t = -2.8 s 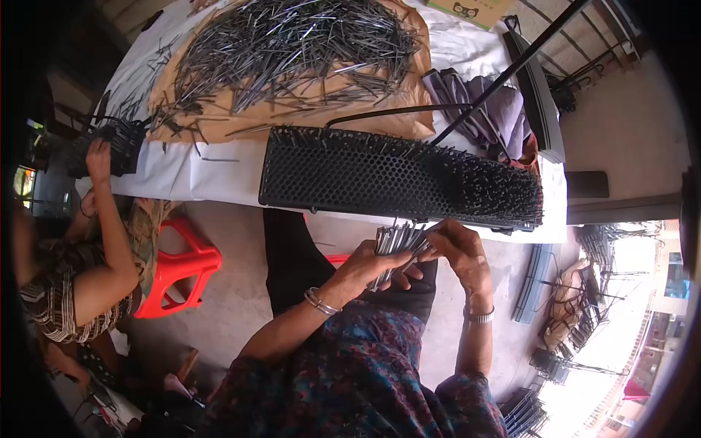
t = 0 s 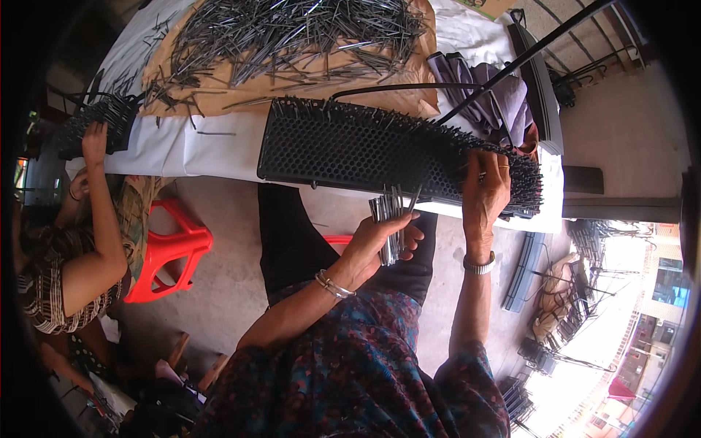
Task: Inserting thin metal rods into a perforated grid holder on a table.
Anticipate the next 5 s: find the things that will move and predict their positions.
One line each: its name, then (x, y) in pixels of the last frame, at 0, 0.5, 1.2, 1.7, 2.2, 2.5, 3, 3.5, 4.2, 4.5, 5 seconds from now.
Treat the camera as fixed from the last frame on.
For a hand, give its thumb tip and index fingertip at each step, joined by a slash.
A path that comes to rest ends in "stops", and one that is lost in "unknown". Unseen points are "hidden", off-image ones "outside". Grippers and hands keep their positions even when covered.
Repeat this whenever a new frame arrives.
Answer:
bundle of thin metal rods: (390, 222) (393, 222) (392, 221) (384, 211) (386, 209) (390, 211) (391, 211) (390, 210) (394, 212) (385, 208) (387, 211)
left hand: (407, 213)/(416, 220) (412, 215)/(419, 220) (416, 219)/(421, 223) (398, 199)/(406, 202) (401, 203)/(408, 210) (406, 205)/(414, 212) (407, 206)/(414, 212) (407, 205)/(414, 212) (414, 210)/(418, 213) (404, 198)/(412, 200) (400, 201)/(408, 202)
right hand: (477, 157)/(477, 155) (469, 166)/(471, 162) (429, 206)/(426, 203) (491, 192)/(494, 188) (475, 150)/(475, 149) (475, 146)/(476, 146) (473, 141)/(474, 143) (462, 142)/(462, 140) (429, 192)/(426, 191) (467, 168)/(463, 165) (469, 147)/(467, 143)

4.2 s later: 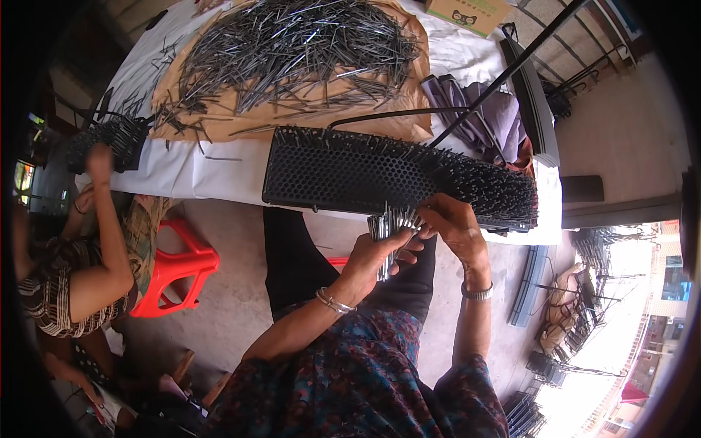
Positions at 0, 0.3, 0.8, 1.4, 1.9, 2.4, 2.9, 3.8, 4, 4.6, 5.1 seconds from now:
bundle of thin metal rods: (391, 232) (382, 230) (385, 232) (383, 227) (386, 230) (378, 227) stops
left hand: (409, 230)/(414, 233) (400, 219)/(408, 221) (396, 222)/(405, 223) (394, 220)/(404, 228) (403, 229)/(411, 230) (392, 215)/(400, 220) (391, 218)/(404, 220) (389, 221)/(401, 225) (388, 224)/(399, 229) stops
right hand: (423, 212)/(421, 212) (459, 187)/(455, 185) (460, 167)/(459, 164) (435, 161)/(440, 152) (414, 207)/(410, 209) (454, 178)/(453, 175) (454, 163)/(455, 157) (453, 160)/(452, 155) (453, 161)/(452, 155) (448, 156)/(446, 152) (446, 157)/(443, 154)

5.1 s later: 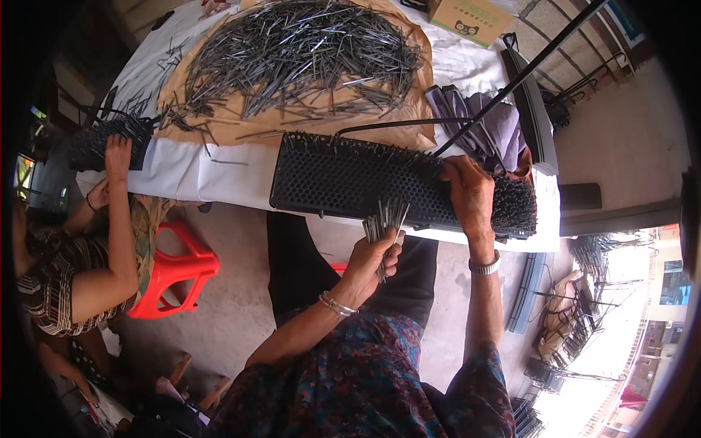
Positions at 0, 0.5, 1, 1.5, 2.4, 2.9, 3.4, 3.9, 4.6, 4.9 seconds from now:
bundle of thin metal rods: (383, 231) (384, 231) (386, 232) (390, 236) (398, 243) (385, 230) (391, 236) stops
left hand: (392, 228)/(402, 237) (395, 230)/(402, 238) (398, 230)/(403, 238) (406, 237)/(410, 241) (410, 253)/(411, 252) (406, 231)/(409, 235) (404, 231)/(413, 233) (400, 234)/(408, 234) (400, 234)/(408, 236) (402, 236)/(409, 241)
right hand: (450, 165)/(447, 162) (447, 164)/(445, 160) (436, 171)/(436, 167) (417, 219)/(419, 225) (433, 227)/(429, 221) (466, 208)/(465, 205) (473, 184)/(473, 180) (470, 184)/(470, 181) (463, 179)/(462, 175) (464, 178)/(462, 174)

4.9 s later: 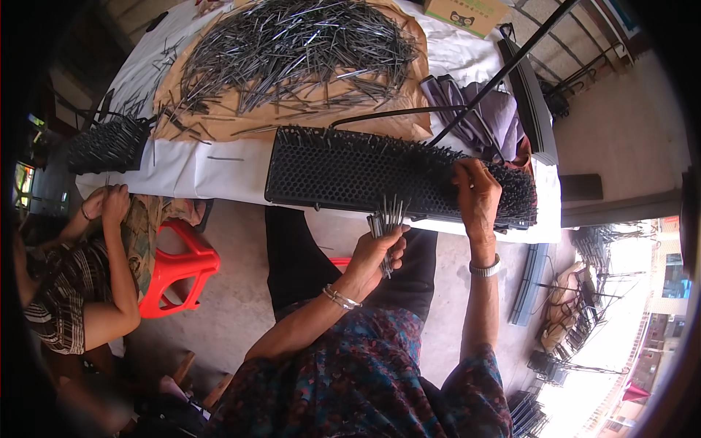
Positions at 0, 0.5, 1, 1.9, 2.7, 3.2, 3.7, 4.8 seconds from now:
left hand: (399, 227)/(406, 232) (400, 227)/(408, 234) (402, 227)/(410, 232) (412, 232)/(414, 236) (414, 239)/(420, 237) (398, 221)/(406, 221) (395, 222)/(404, 223) (402, 230)/(412, 237)
right hand: (461, 167)/(458, 163) (459, 168)/(458, 165) (454, 170)/(453, 167) (423, 216)/(423, 220) (429, 219)/(428, 218) (470, 184)/(469, 182) (460, 174)/(460, 174) (429, 206)/(433, 192)

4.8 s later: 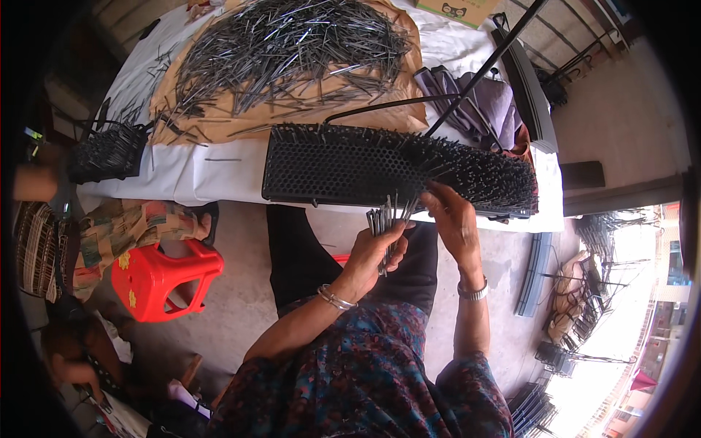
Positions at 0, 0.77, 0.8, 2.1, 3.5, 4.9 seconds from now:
bundle of thin metal rods: (387, 228) (383, 223) (383, 223) (401, 236) (392, 232) (395, 230)
left hand: (401, 223)/(411, 229) (397, 211)/(408, 220) (397, 212)/(407, 221) (411, 243)/(417, 246) (405, 225)/(414, 236) (411, 228)/(419, 235)
right hand: (427, 197)/(430, 183) (474, 187)/(476, 184) (472, 185)/(475, 182) (440, 216)/(433, 217) (481, 198)/(481, 193) (460, 188)/(463, 178)

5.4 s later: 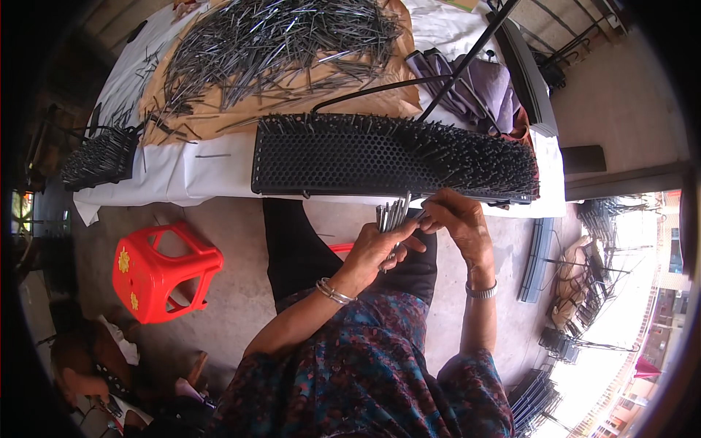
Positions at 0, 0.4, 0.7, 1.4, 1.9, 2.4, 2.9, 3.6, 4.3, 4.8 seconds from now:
bundle of thin metal rods: (392, 222) (384, 215) (380, 216) (383, 217) (382, 219) (374, 212) (377, 217) (378, 213) (386, 217) (372, 219)
left hand: (414, 220)/(419, 229) (392, 200)/(402, 205) (390, 205)/(398, 210) (396, 212)/(405, 219) (400, 216)/(406, 222) (391, 198)/(398, 206) (386, 204)/(398, 210) (391, 208)/(404, 213) (399, 214)/(408, 221) (383, 198)/(400, 208)
right hand: (431, 205)/(426, 205) (463, 165)/(465, 157) (460, 166)/(462, 160) (442, 158)/(445, 147) (420, 196)/(416, 196) (466, 168)/(464, 165) (447, 157)/(445, 152) (438, 141)/(439, 136) (417, 191)/(412, 193) (469, 178)/(467, 174)

